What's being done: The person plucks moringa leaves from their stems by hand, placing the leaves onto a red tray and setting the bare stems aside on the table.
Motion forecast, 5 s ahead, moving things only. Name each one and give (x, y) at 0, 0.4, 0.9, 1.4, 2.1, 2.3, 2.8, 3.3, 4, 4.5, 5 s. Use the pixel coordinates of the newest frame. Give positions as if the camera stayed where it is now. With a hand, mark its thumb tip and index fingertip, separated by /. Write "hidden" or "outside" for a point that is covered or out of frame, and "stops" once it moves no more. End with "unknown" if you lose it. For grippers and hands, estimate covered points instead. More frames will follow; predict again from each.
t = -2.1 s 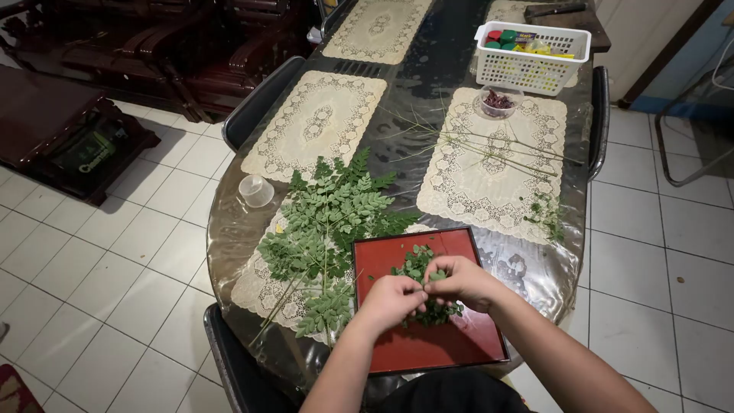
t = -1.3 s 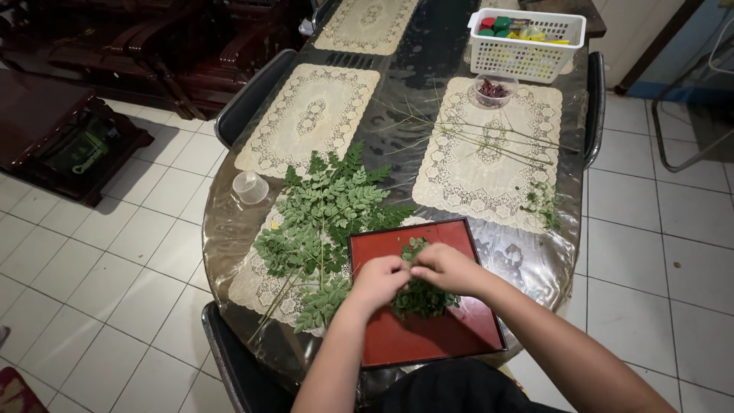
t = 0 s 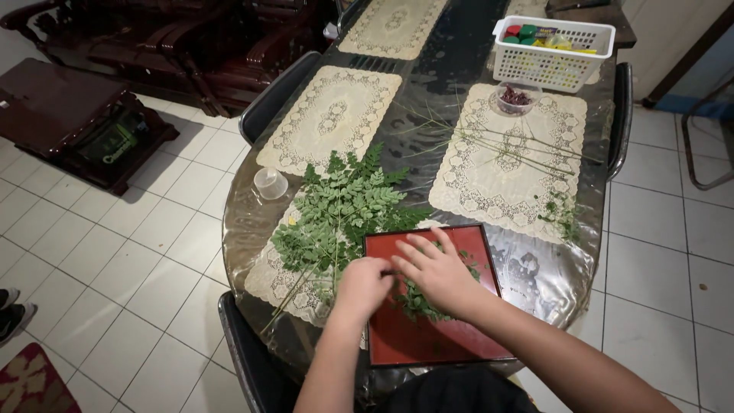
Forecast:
leafy moringa sprig: (408, 287) (416, 282) (420, 278) (424, 276) (441, 264) (436, 263) (454, 261) (494, 291) (553, 253) (491, 261) (436, 281)
left hand: (390, 277)/(390, 273) (405, 277)/(402, 270) (422, 284)/(413, 276) (421, 279)/(416, 276) (360, 269)/(345, 259) (421, 261)/(424, 256) (452, 262)/(449, 259) (480, 267)/(476, 261) (538, 269)/(538, 271) (480, 276)/(480, 281) (416, 293)/(416, 297)
right hand: (412, 275)/(400, 261) (432, 265)/(426, 248) (431, 272)/(427, 270) (430, 275)/(430, 273) (457, 249)/(454, 252) (448, 249)/(444, 253) (447, 278)/(445, 275) (496, 288)/(494, 290) (557, 250)/(553, 253) (499, 257)/(491, 254) (454, 271)/(455, 266)

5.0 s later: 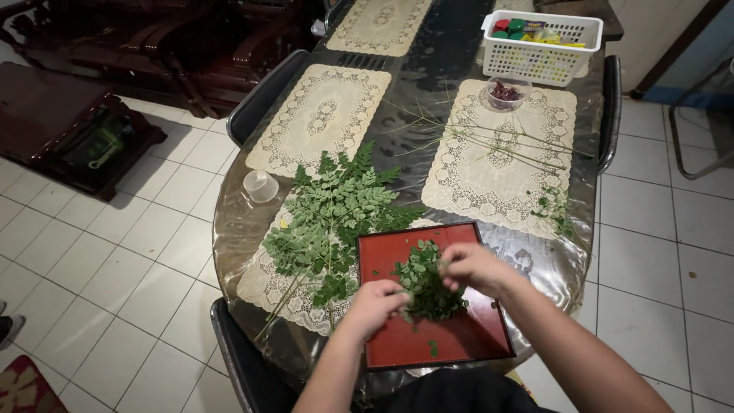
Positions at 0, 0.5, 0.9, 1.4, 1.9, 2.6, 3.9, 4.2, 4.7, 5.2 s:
leafy moringa sprig: (427, 285) (415, 286) (440, 285) (440, 269) (538, 210) hidden hidden hidden hidden hidden
dark green moringa sprig: (333, 288) (333, 288) (333, 288) (333, 288) (327, 283) (373, 286) (406, 286) (416, 275) (407, 270) (417, 278)
left hand: (408, 296)/(408, 301) (417, 298)/(413, 299) (443, 292)/(439, 293) (434, 284)/(429, 264) (345, 288)/(342, 289) (369, 296)/(364, 294) (392, 285)/(394, 286) (351, 280)/(345, 273) (393, 270)/(414, 278) (417, 285)/(412, 281)
right hand: (445, 272)/(446, 267) (422, 285)/(430, 287) (444, 277)/(442, 284) (447, 271)/(452, 284) (539, 208)/(537, 221) (399, 278)/(388, 252) (432, 285)/(432, 281) (441, 273)/(441, 269) (434, 271)/(429, 264) (435, 275)/(432, 269)

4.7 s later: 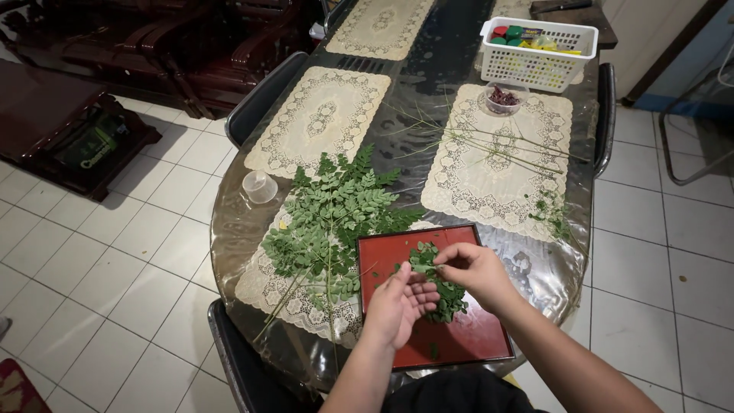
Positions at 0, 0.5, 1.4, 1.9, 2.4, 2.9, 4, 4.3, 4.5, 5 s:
dark green moringa sprig: (422, 264) (431, 271) (429, 276) (418, 275) (432, 277) (555, 208) hidden hidden hidden hidden
small moringa sprig: (342, 285) (342, 285) (342, 285) (342, 285) (342, 285) (351, 269) (415, 265) (436, 291) (442, 272) (436, 275)
left hand: (403, 266)/(422, 276) (426, 282)/(421, 278) (424, 284)/(425, 279) (401, 276)/(401, 274) (426, 282)/(426, 281) (375, 272)/(371, 265) (411, 249)/(412, 250) (347, 229)/(348, 228) (390, 258)/(391, 251) (430, 277)/(431, 281)
right hand: (442, 270)/(438, 262) (443, 274)/(441, 268) (429, 283)/(430, 276) (439, 280)/(432, 256) (439, 288)/(438, 285) (552, 218)/(561, 210) (420, 263)/(419, 275) (435, 282)/(429, 289) (449, 258)/(439, 259) (443, 257)/(427, 262)

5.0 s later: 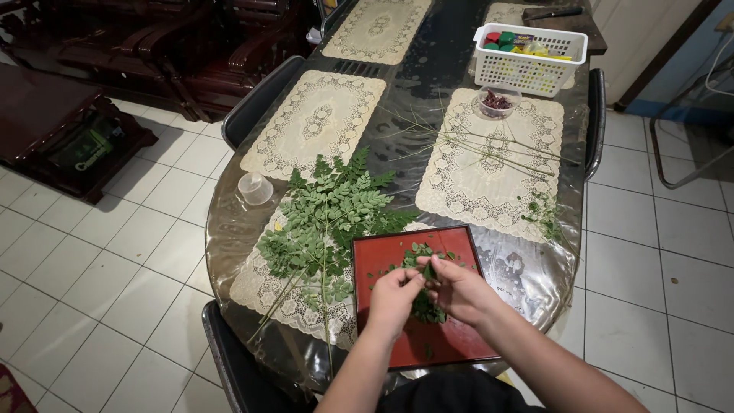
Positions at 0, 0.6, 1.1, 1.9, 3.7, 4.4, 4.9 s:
small moringa sprig: (427, 273) (417, 277) (424, 277) (508, 260) hidden hidden hidden
large leafy moringa branch: (336, 209) (336, 209) (336, 209) (336, 209) (336, 209) (334, 206) (384, 167)
left hand: (421, 276)/(423, 280) (403, 283)/(401, 288) (421, 283)/(418, 285) (472, 251)/(478, 255) unknown
right hand: (434, 256)/(418, 261) (430, 283)/(424, 270) (426, 278)/(430, 276) (503, 262)/(507, 270) (555, 234)/(583, 210) (533, 290)/(528, 276) (468, 269)/(464, 260)

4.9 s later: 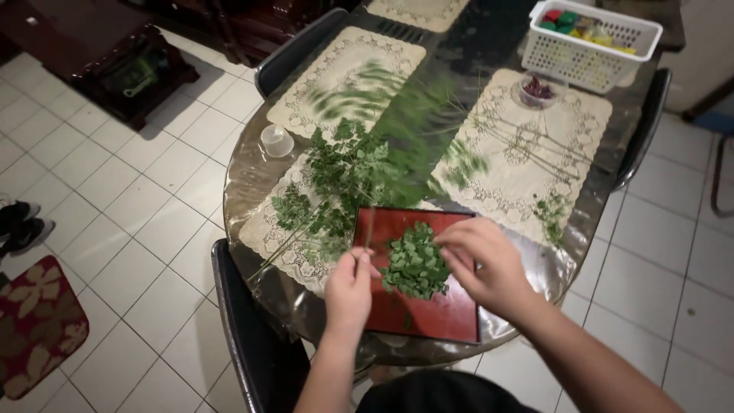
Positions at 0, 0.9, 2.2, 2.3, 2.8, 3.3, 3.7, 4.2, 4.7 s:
large leafy moringa branch: (392, 138) (469, 191) (426, 255) (424, 254) (425, 267) (415, 261) (421, 254) (410, 247) (416, 261)
left hand: (364, 257)/(370, 255) (406, 243)/(402, 245) (426, 249)/(438, 248) (426, 250)/(439, 250) (425, 277)/(418, 280) (417, 259)/(418, 259) (415, 253)/(426, 259) (397, 239)/(413, 245) (413, 262)/(414, 258)
right hand: (447, 251)/(443, 242) (427, 260)/(428, 263) (433, 248)/(423, 246) (434, 248)/(423, 245) (431, 269)/(437, 270) (528, 214)/(527, 222) (453, 251)/(449, 230) (421, 252)/(423, 250) (423, 257)/(424, 256)

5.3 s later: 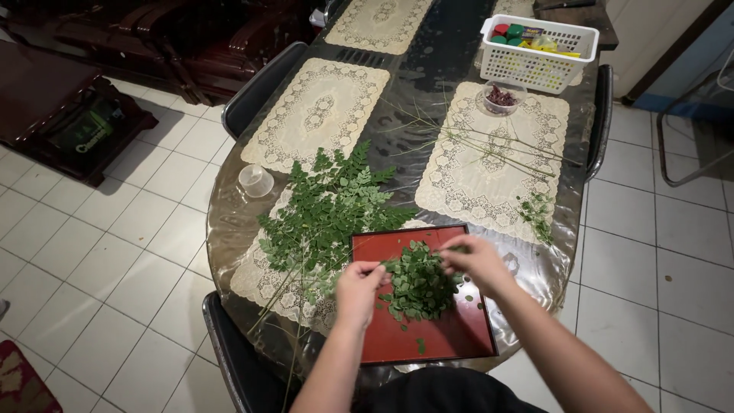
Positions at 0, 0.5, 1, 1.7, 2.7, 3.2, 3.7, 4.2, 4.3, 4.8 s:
large leafy moringa branch: (396, 273) (414, 275) (409, 276) (397, 281) (417, 282) (424, 282) (396, 271) (413, 269) (412, 271) (415, 283)
left hand: (381, 269)/(380, 266) (403, 274)/(401, 272) (401, 279)/(400, 275) (384, 279)/(385, 277) (410, 278)/(408, 277) (424, 284)/(425, 281) (398, 271)/(398, 267) (411, 266)/(409, 268) (404, 263)/(410, 268) (407, 280)/(409, 279)
right hand: (445, 256)/(443, 249) (436, 261)/(435, 262) (419, 282)/(417, 268) (452, 253)/(450, 250) (428, 280)/(425, 268) (429, 272)/(432, 289) (553, 202)/(555, 211) (424, 277)/(417, 259) (420, 270)/(415, 263) (422, 279)/(422, 274)

